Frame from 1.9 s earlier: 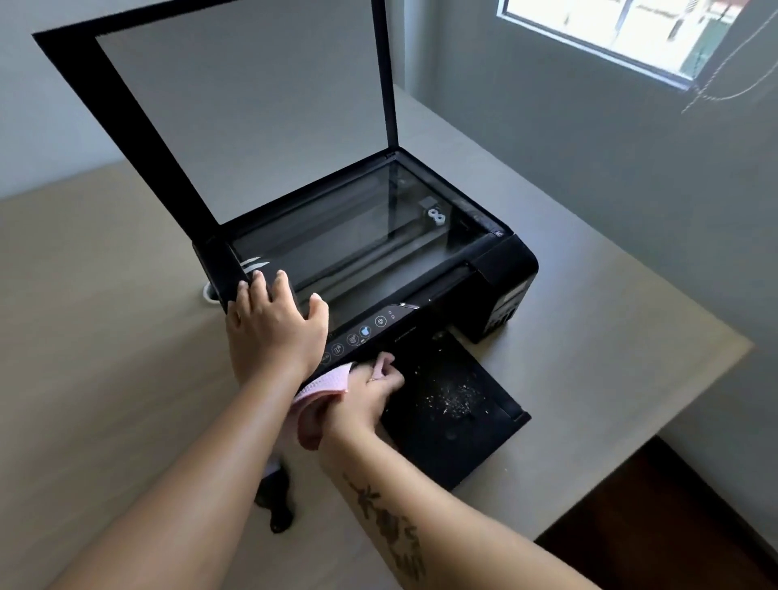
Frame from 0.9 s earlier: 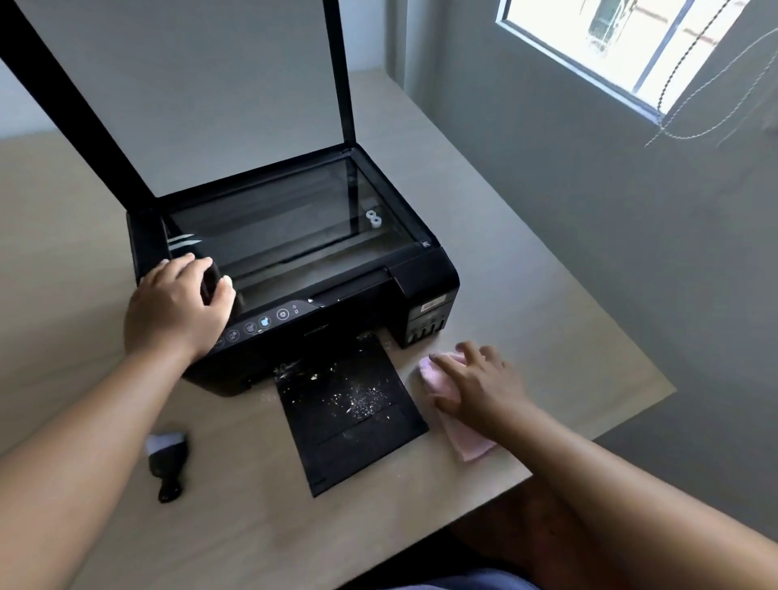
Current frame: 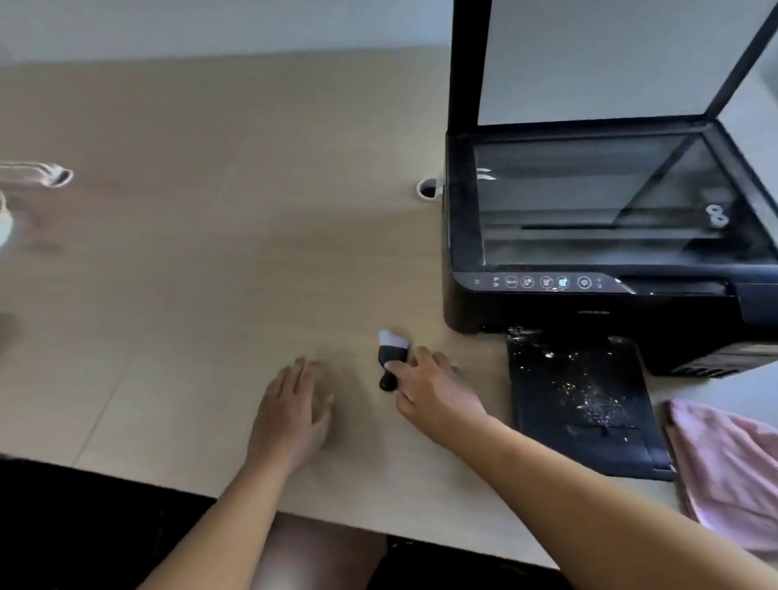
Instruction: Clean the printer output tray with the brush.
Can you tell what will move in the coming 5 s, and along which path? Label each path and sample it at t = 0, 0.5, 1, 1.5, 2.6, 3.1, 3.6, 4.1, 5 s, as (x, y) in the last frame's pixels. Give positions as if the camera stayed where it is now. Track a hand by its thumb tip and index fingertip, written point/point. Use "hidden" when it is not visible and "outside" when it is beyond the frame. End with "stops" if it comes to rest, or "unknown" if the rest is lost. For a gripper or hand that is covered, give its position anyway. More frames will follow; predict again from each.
small black brush with white bristles: (391, 358) (398, 369) (583, 384) (655, 366) (574, 346) (543, 348) (559, 348) (542, 359) (654, 366)
left hand: (328, 395)/(311, 361) (334, 383)/(322, 362) (520, 251)/(518, 214) (548, 261)/(534, 216) stops
right hand: (401, 391)/(397, 373) (418, 395)/(408, 396) (598, 399)/(603, 393) (655, 369)/(659, 362) (579, 355)/(580, 339) (546, 356)/(544, 337) (563, 357)/(564, 348) (553, 357)/(555, 363) (662, 368)/(663, 382)

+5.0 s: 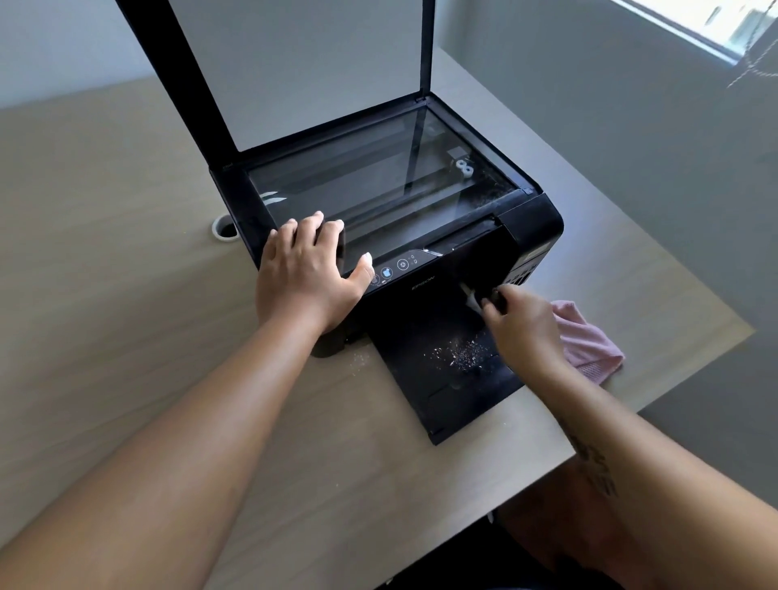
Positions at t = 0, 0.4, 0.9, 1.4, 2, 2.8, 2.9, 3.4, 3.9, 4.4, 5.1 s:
small black brush with white bristles: (484, 299) (415, 362) (409, 389) (439, 377) (457, 387) (426, 424) (471, 377) (518, 335) (426, 329) (401, 335) (495, 303)
right hand: (489, 299)/(495, 309) (424, 350)/(430, 369) (407, 397)/(417, 398) (437, 389)/(447, 388) (471, 384)/(472, 388) (432, 428)/(438, 428) (480, 372)/(483, 381) (526, 326)/(522, 342) (425, 336)/(432, 332) (404, 351)/(399, 331) (492, 307)/(496, 308)

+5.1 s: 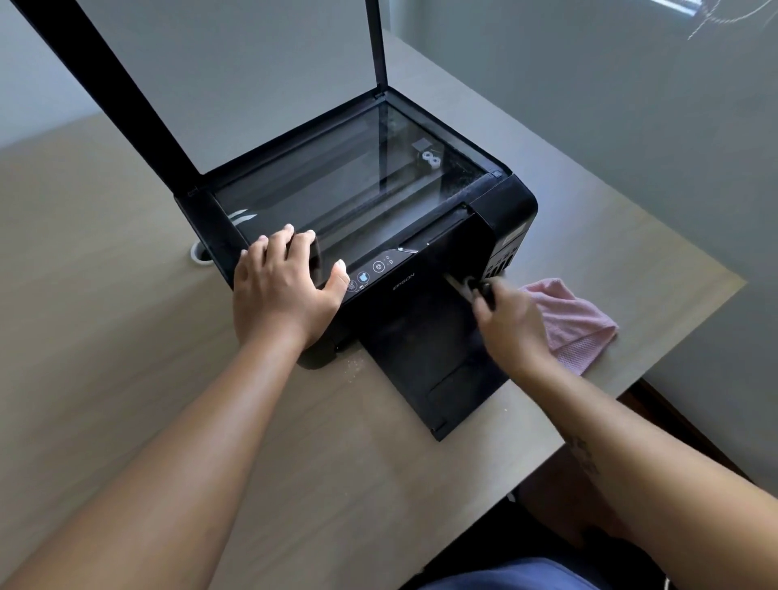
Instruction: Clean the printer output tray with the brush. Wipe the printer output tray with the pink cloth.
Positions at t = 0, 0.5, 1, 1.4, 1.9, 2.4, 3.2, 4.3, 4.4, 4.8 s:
pink cloth: (571, 324) (571, 324) (571, 324) (571, 324) (571, 324) (571, 324) (571, 324) (544, 320) (547, 319) (521, 313)
small black brush with white bristles: (479, 291) (496, 312) (483, 347) (438, 420) (487, 354) (474, 368) (379, 396) (284, 443) stops
left hand: (338, 264)/(308, 236) (337, 264)/(306, 236) (338, 264)/(307, 235) (339, 264)/(308, 234) (338, 265)/(307, 235) (338, 265)/(307, 235) (273, 416)/(241, 382) (287, 305)/(252, 280) (311, 278)/(275, 249) (320, 262)/(288, 235)
right hand: (477, 296)/(481, 296) (497, 300)/(500, 319) (491, 327)/(489, 347) (441, 414)/(446, 418) (494, 353)/(492, 355) (478, 379)/(478, 371) (393, 405)/(375, 393) (531, 328)/(539, 314) (523, 333)/(533, 287) (504, 310)/(493, 294)

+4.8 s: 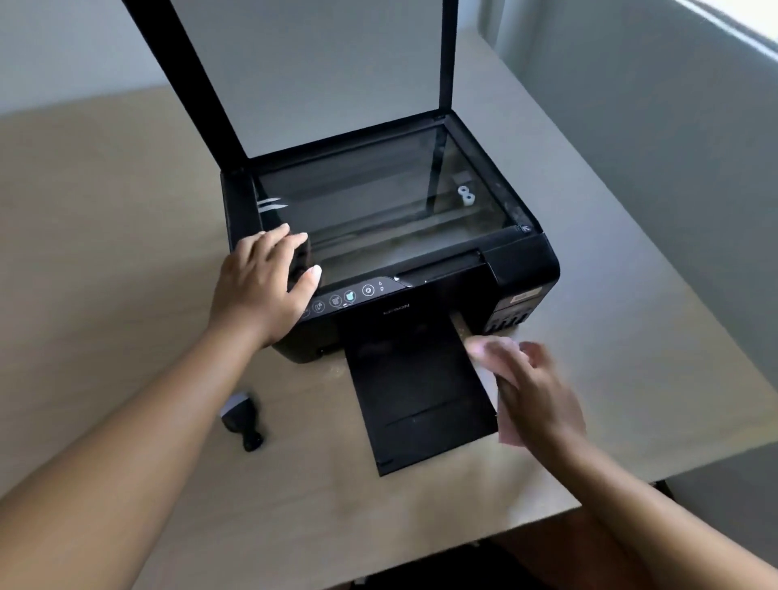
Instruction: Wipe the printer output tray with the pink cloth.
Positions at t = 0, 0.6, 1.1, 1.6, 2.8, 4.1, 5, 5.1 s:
pink cloth: (504, 380) (432, 372) (444, 369) (460, 388) (446, 386) (412, 415) (419, 367) (392, 393)
right hand: (494, 369)/(488, 349) (428, 356)/(423, 338) (454, 355)/(448, 344) (460, 373)/(465, 357) (445, 390)/(458, 354) (410, 435)/(410, 408) (416, 373)/(417, 342) (387, 420)/(382, 376)

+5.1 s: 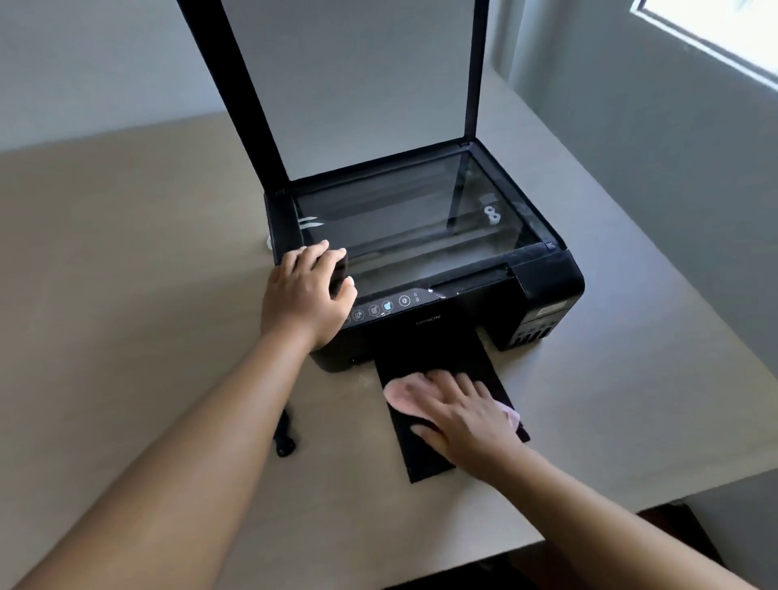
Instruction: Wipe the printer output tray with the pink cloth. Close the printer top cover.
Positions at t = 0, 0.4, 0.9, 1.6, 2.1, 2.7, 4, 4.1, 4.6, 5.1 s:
pink cloth: (425, 399) (486, 423) (537, 428) (448, 459) (47, 578) outside (86, 497) stops
printer top cover: (346, 80) (346, 80) (346, 80) (346, 80) (346, 80) (346, 80) (346, 80) (346, 80) (348, 106) (345, 110)
left hand: (347, 279)/(339, 253) (371, 337)/(352, 314) (450, 375)/(453, 351) (357, 410)/(353, 421) (85, 499)/(93, 505) (158, 518)/(124, 484) (325, 229)/(299, 189) (325, 168)/(298, 119) (317, 16)/outside outside
right hand: (419, 426)/(413, 384) (480, 401)/(487, 390) (510, 404)/(511, 406) (436, 383)/(430, 381) (198, 436)/(194, 442) (198, 474)/(198, 466) (463, 148)/(465, 165) (461, 83)/(455, 99) outside outside

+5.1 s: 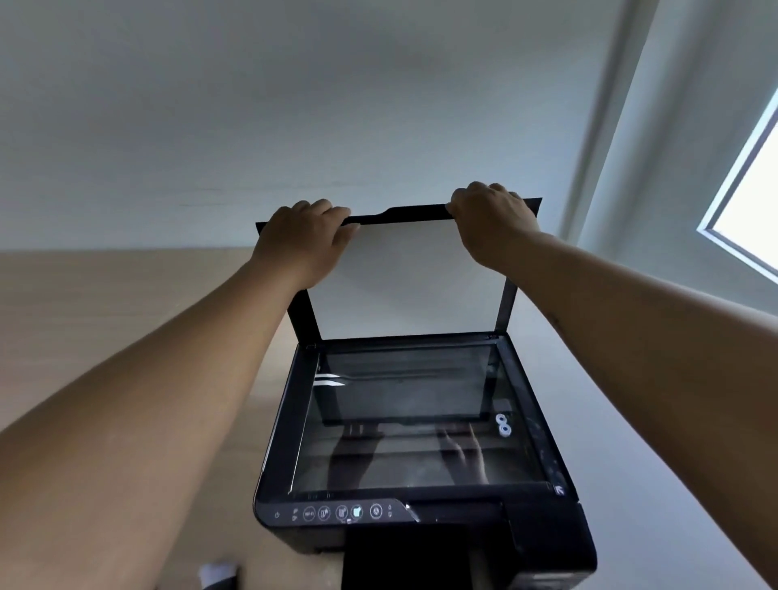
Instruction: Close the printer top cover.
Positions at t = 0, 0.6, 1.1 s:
printer top cover: (401, 273) (408, 325) (414, 385)
left hand: (352, 222)/(342, 216) (344, 379)/(346, 365) (359, 503)/(358, 442)
right hand: (467, 200)/(461, 206) (473, 376)/(482, 376) (463, 507)/(450, 458)

